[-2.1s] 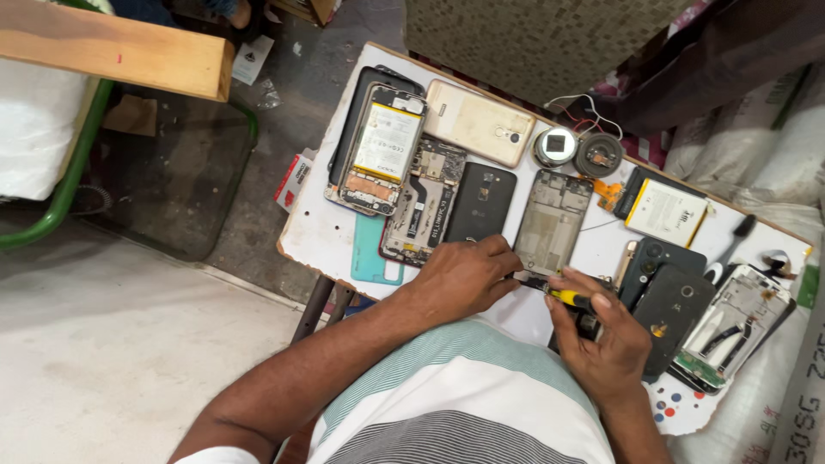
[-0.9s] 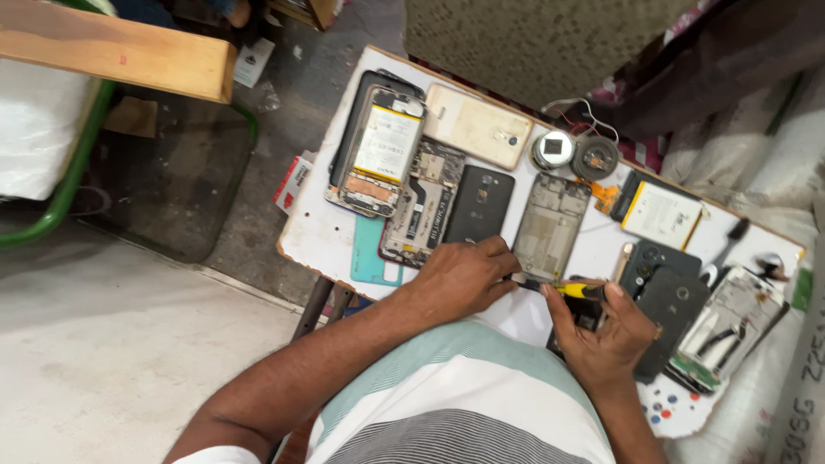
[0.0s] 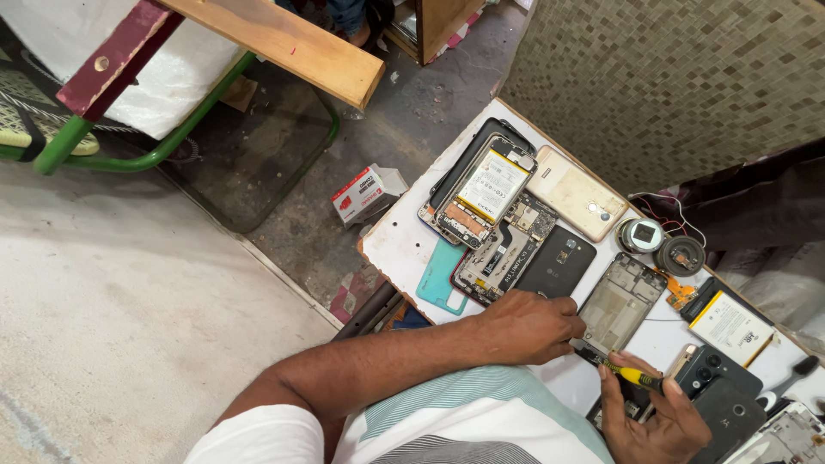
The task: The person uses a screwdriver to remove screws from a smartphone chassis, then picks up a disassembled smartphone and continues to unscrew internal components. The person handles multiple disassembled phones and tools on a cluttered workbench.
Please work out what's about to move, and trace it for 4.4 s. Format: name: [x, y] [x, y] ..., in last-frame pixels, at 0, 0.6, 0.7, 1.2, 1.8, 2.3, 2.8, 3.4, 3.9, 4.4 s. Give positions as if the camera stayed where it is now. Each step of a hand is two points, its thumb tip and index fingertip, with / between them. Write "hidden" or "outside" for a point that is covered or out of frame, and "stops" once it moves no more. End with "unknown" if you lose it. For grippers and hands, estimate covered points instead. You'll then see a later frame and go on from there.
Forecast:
yellow and black screwdriver: [630, 375] [639, 378] [640, 380] [644, 388] [732, 414] [704, 396] [693, 388] [733, 366] [728, 376] [730, 421]
left hand: [569, 355]/[571, 338] [569, 356]/[572, 339] [571, 356]/[572, 339] [571, 360]/[573, 341] [585, 373]/[592, 348] [616, 393]/[611, 378] [616, 382]/[620, 361] [628, 345]/[655, 343] [608, 342]/[609, 338] [596, 336]/[594, 354]
right hand: [607, 370]/[667, 375] [605, 372]/[680, 385] [608, 377]/[680, 385] [677, 388]/[627, 379] [685, 397]/[702, 398] [668, 387]/[764, 401] [661, 378]/[742, 378] [701, 354]/[781, 359] [703, 367]/[770, 367] [696, 398]/[796, 434]

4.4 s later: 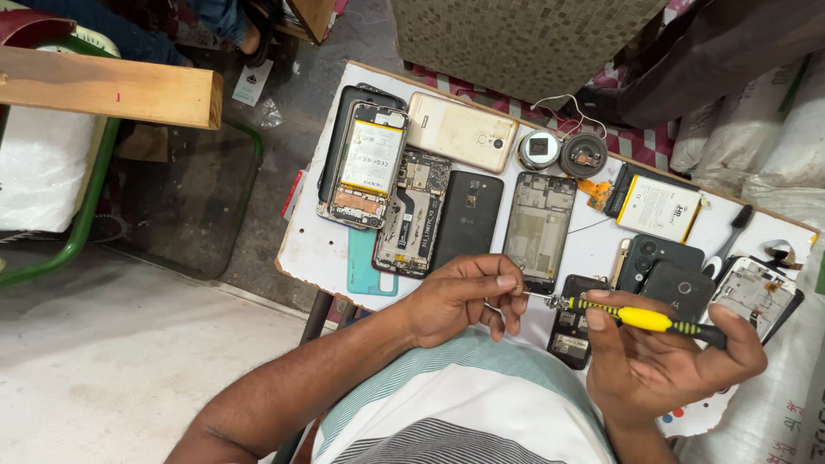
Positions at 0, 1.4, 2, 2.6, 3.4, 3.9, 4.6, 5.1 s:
yellow and black screwdriver: [641, 318] [645, 315] [653, 314] [613, 316] [591, 334] [634, 310] [574, 304] [562, 301]
left hand: [505, 276]/[510, 294] [507, 312]/[511, 316] [501, 280]/[497, 268] [505, 283]/[496, 277] [505, 281]/[490, 277] [499, 263]/[499, 262] [493, 290]/[504, 270] [493, 287]/[500, 273]
right hand: [606, 306]/[703, 310] [611, 314]/[699, 298] [619, 306]/[707, 299] [578, 309]/[666, 307] [558, 321]/[635, 335] [596, 303]/[689, 299] [549, 300]/[606, 287] [540, 297]/[587, 282]

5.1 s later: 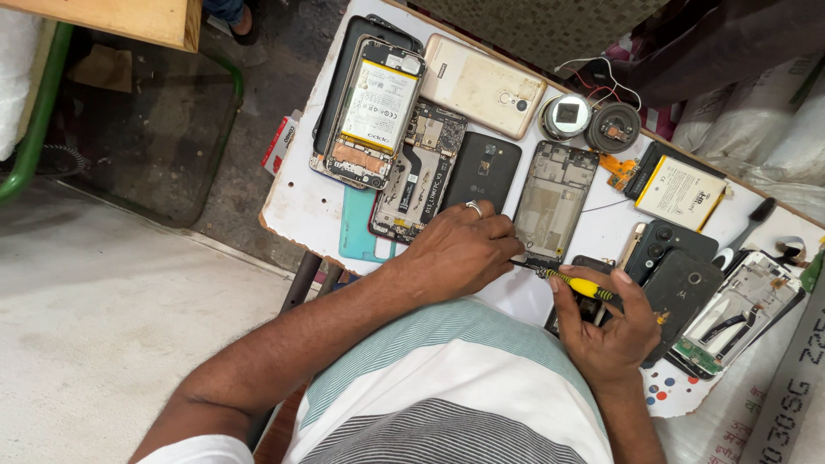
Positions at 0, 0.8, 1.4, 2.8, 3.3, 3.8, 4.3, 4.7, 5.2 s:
yellow and black screwdriver: [581, 286] [577, 275] [568, 280] [564, 277] [583, 274] [586, 271] [580, 274] [592, 280] [586, 286]
right hand: [555, 280]/[614, 268] [543, 285]/[612, 261] [542, 278]/[589, 261] [543, 276]/[594, 261] [553, 270]/[627, 267] [559, 272]/[636, 273] [562, 279]/[626, 274] [563, 276]/[632, 279] [561, 288]/[624, 286]

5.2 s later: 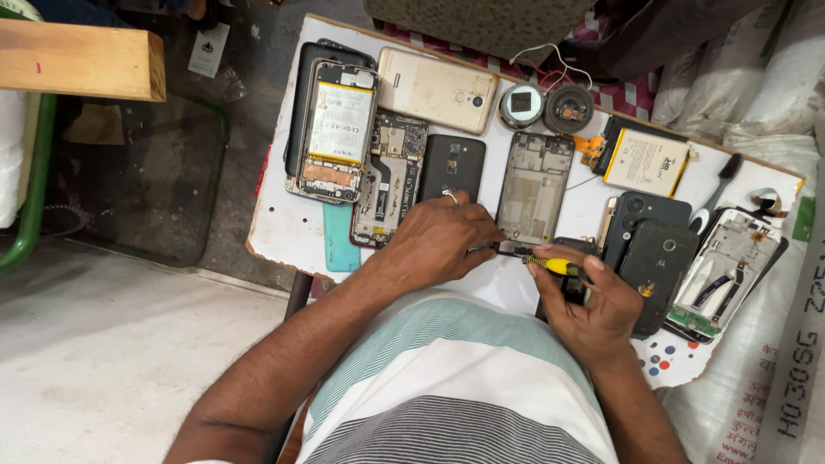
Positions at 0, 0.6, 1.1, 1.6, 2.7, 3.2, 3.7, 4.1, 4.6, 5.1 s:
yellow and black screwdriver: [556, 266] [610, 246] [568, 237] [615, 239] [626, 294] [586, 301] [578, 259] [553, 251] [535, 256] [521, 255]
left hand: [490, 255]/[495, 237] [488, 257]/[495, 237] [488, 259]/[495, 238] [512, 288]/[530, 261] [509, 286]/[516, 275] [506, 278]/[510, 268] [468, 256]/[475, 235] [472, 265]/[478, 245] [472, 264]/[473, 246] [469, 266]/[481, 241]
right hand: [534, 270]/[589, 260] [578, 242]/[667, 232] [543, 235]/[600, 207] [590, 242]/[653, 203] [591, 280]/[690, 280] [552, 290]/[634, 293] [559, 259]/[620, 236] [537, 251]/[588, 229] [519, 251]/[556, 233] [503, 256]/[532, 239]

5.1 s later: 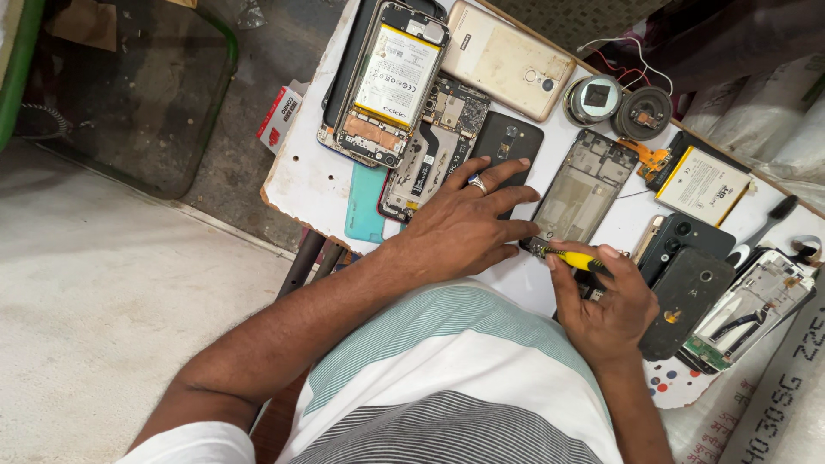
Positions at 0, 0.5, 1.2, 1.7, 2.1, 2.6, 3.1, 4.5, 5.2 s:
yellow and black screwdriver: [577, 260] [658, 265] [660, 288] [677, 308] [697, 301] [693, 296] [706, 301] [692, 298] [687, 307]
left hand: [511, 260]/[528, 237] [509, 262]/[538, 227] [541, 291]/[550, 278] [530, 245]/[537, 256] [526, 246]/[529, 243] [517, 214]/[516, 241] [468, 218]/[475, 220] [549, 246]/[560, 237] [527, 280]/[532, 261]
right hand: [552, 257]/[599, 246] [624, 257]/[708, 243] [625, 283]/[724, 274] [635, 293]/[753, 299] [650, 289]/[781, 297] [649, 284]/[769, 290] [666, 295]/[773, 298] [652, 286]/[771, 285] [645, 298]/[766, 295]

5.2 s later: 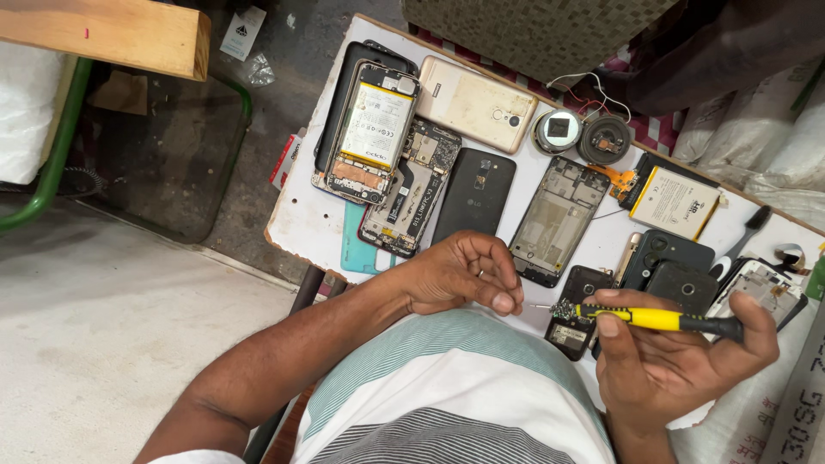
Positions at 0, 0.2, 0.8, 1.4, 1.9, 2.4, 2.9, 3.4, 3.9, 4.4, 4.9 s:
yellow and black screwdriver: [651, 318] [649, 326] [637, 333] [627, 343] [615, 287] [562, 279] [553, 280] [531, 286] [530, 283] [541, 284] [627, 288]
bare grey smartphone chassis: [558, 222] [558, 222] [558, 222] [558, 222] [558, 222] [558, 222] [558, 222] [553, 219] [552, 221] [546, 221] [540, 223]
left hand: [502, 300]/[506, 282] [503, 300]/[506, 282] [502, 303]/[502, 287] [502, 300]/[502, 285] [476, 283]/[461, 275] [446, 274]/[448, 269] [464, 279]/[467, 266] [484, 276]/[489, 265] [479, 279]/[489, 263] [483, 267]/[487, 266] [479, 274]/[488, 265]
right hand: [612, 311]/[722, 303] [610, 313]/[720, 310] [597, 316]/[699, 324] [585, 323]/[681, 336] [590, 287]/[668, 275] [541, 278]/[593, 260] [534, 276]/[577, 260] [513, 274]/[546, 269] [510, 275]/[541, 268] [518, 283]/[555, 271] [592, 278]/[673, 272]

